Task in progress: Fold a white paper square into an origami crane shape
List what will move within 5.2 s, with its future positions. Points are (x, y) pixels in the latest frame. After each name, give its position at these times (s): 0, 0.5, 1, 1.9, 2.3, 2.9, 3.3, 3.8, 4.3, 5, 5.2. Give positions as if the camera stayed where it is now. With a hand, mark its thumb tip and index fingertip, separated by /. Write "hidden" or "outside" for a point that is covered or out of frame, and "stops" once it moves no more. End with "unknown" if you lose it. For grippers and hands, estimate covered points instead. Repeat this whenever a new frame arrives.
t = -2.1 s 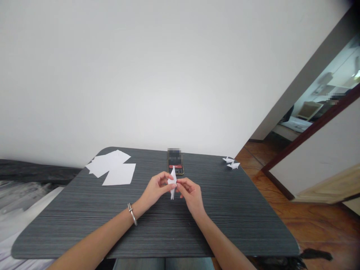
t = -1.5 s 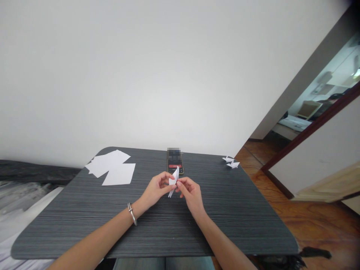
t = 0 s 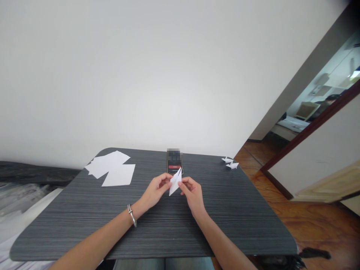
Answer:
white paper folded into a diamond: (175, 182) (174, 184) (175, 186) (174, 190) (172, 187) (172, 189) (172, 190) (171, 192) (171, 193) (175, 190) (175, 188)
left hand: (174, 183)/(176, 182) (174, 184)/(172, 186) (175, 184)/(173, 187) (176, 185)/(169, 189) (173, 181)/(167, 187) (173, 184)/(168, 186) (174, 183)/(167, 186) (173, 185)/(171, 183) (172, 181)/(171, 181) stops
right hand: (178, 182)/(178, 183) (177, 185)/(176, 186) (177, 184)/(176, 184) (176, 187)/(180, 180) (174, 186)/(175, 190) (174, 187)/(177, 192) (172, 188)/(176, 195) (171, 191)/(174, 197) (170, 192)/(170, 196) (176, 184)/(174, 193) (175, 184)/(175, 193)

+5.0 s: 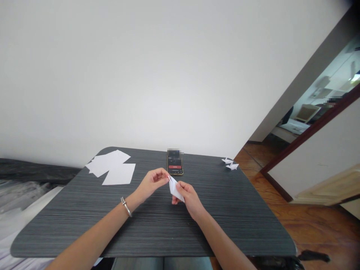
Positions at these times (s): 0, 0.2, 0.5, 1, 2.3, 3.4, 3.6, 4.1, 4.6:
right hand: (176, 183)/(174, 192) (175, 184)/(175, 192) (176, 183)/(170, 190) (178, 182)/(177, 184) (181, 183)/(179, 186) (181, 184)/(180, 189) (182, 183)/(181, 189) (180, 184)/(179, 191) (180, 185)/(178, 191)

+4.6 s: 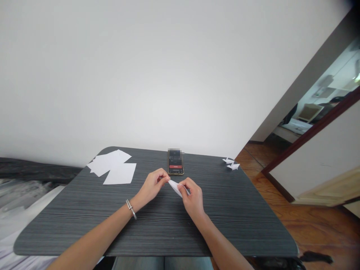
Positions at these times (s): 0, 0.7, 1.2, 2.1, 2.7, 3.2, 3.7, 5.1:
white paper folded into a diamond: (177, 187) (177, 188) (177, 187) (177, 187) (175, 182) (174, 180) (174, 178) (170, 191)
left hand: (169, 177)/(167, 183) (173, 182)/(174, 177) (173, 188)/(174, 184) (174, 184)/(175, 184) (174, 181)/(169, 185) (170, 176)/(170, 173) (160, 166)/(167, 168) (175, 185)/(174, 174)

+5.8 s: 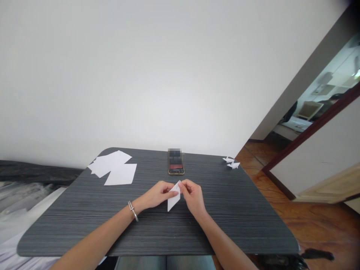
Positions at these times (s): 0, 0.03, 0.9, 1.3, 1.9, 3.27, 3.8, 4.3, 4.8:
white paper folded into a diamond: (174, 196) (174, 196) (175, 195) (175, 194) (174, 193) (176, 194) (176, 190) (177, 192) (178, 188)
left hand: (180, 193)/(175, 200) (180, 193)/(175, 200) (182, 192)/(178, 199) (181, 192)/(174, 198) (180, 189)/(177, 198) (180, 189)/(180, 200) (178, 185)/(178, 196) (180, 188)/(176, 194) (182, 194)/(177, 192)

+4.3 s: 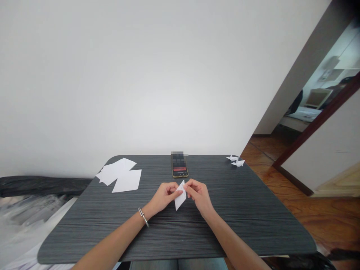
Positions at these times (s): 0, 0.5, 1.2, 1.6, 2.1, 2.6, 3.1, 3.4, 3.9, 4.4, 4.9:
white paper folded into a diamond: (180, 195) (181, 191) (181, 190) (180, 191) (180, 184) (180, 184) (180, 185) (177, 182) (178, 185) (179, 188) (178, 191)
left hand: (183, 191)/(180, 196) (185, 197)/(180, 195) (183, 190)/(178, 196) (179, 185)/(176, 192) (173, 177)/(175, 188) (179, 184)/(178, 181) (181, 186)/(179, 187) (180, 184)/(177, 183) (177, 184)/(178, 178) (179, 186)/(179, 185) (180, 189)/(180, 188)

